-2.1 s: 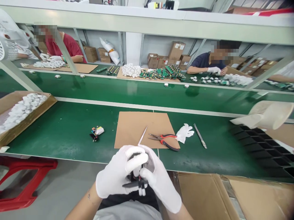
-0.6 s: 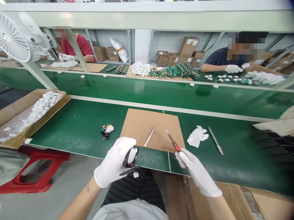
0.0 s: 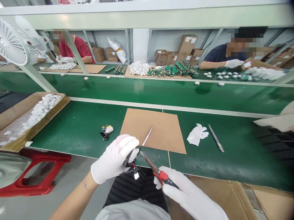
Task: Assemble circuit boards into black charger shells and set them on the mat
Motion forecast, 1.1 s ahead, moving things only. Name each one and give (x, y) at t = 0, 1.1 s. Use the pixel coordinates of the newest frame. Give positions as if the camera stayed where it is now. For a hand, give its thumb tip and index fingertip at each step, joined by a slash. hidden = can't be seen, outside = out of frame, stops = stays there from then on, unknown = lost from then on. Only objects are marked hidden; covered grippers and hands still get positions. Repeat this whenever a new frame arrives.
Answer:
black charger shell: (131, 157) (109, 144)
circuit board with wired black plug cap: (133, 158) (145, 145)
red and black needle-nose pliers: (159, 174) (167, 163)
left hand: (130, 154)/(139, 142) (114, 147)/(119, 135)
right hand: (161, 183)/(157, 184) (168, 169)/(171, 179)

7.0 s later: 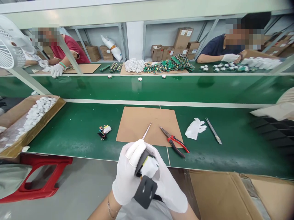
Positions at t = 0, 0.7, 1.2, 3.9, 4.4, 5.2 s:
black charger shell: (142, 163) (131, 145) (126, 143) hidden (144, 133) (143, 121)
circuit board with wired black plug cap: (150, 168) (124, 134) (120, 136) outside (158, 161) (154, 149)
left hand: (146, 163)/(146, 146) (121, 141)/(128, 131) (116, 135)/(128, 136) unknown
right hand: (143, 168)/(141, 143) (166, 152)/(155, 139) (160, 149)/(158, 146) outside/(181, 202) (154, 169)/(149, 157) (146, 149)/(150, 145)

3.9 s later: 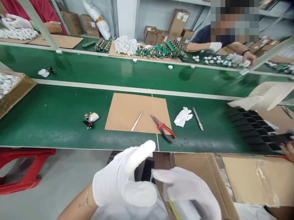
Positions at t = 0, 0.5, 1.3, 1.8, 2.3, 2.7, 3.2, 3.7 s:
black charger shell: hidden (137, 120) (136, 108) (138, 111) (141, 114) (139, 113) (141, 116) (138, 119)
circuit board with wired black plug cap: (177, 209) (151, 148) (146, 136) (149, 133) (151, 133) (149, 142) (150, 139) (147, 141)
right hand: (180, 203)/(171, 183) (147, 156)/(142, 145) (138, 137)/(142, 133) (145, 131)/(145, 127) (144, 136)/(145, 130) (141, 143)/(146, 135) (142, 142)/(144, 134) (141, 144)/(143, 136)

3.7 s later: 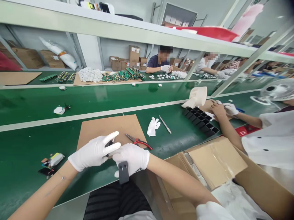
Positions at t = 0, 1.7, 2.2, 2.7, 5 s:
black charger shell: (109, 145) outside outside outside (119, 210)
circuit board with wired black plug cap: (122, 165) (135, 196) (135, 209) (136, 188) (125, 207)
left hand: (105, 148)/(116, 146) outside/(137, 214) outside/(132, 212) outside/(131, 206) (132, 215)/(124, 176)
right hand: (116, 172)/(118, 161) (138, 178)/(135, 163) (135, 194)/(130, 182) (144, 177)/(135, 164) outside/(125, 190)

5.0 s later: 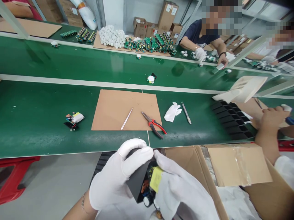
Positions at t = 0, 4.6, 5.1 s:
black charger shell: (141, 180) (138, 173) (139, 172)
left hand: (149, 186)/(151, 152) (153, 187)/(147, 147) (147, 173)/(148, 148)

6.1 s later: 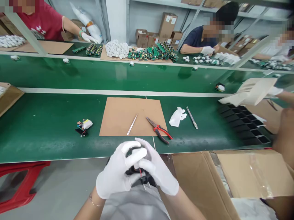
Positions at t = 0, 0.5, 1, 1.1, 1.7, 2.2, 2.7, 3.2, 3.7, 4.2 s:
black charger shell: (134, 163) (124, 137) (98, 144) (94, 145) (92, 146) (87, 145) (120, 149) (125, 161) (127, 166) (128, 166)
circuit board with wired black plug cap: (139, 169) (115, 128) (101, 141) (99, 143) (97, 143) (90, 142) (112, 136) (129, 164) (133, 169) (131, 170)
left hand: (141, 170)/(144, 150) (109, 124)/(125, 124) unknown
right hand: (137, 159)/(136, 140) (143, 140)/(146, 131) (143, 141)/(144, 134) (143, 141)/(144, 134) (143, 141)/(144, 135) (143, 140)/(144, 134) (144, 145)/(128, 137) (145, 140)/(128, 139) (126, 163)/(123, 149) (127, 156)/(125, 149)

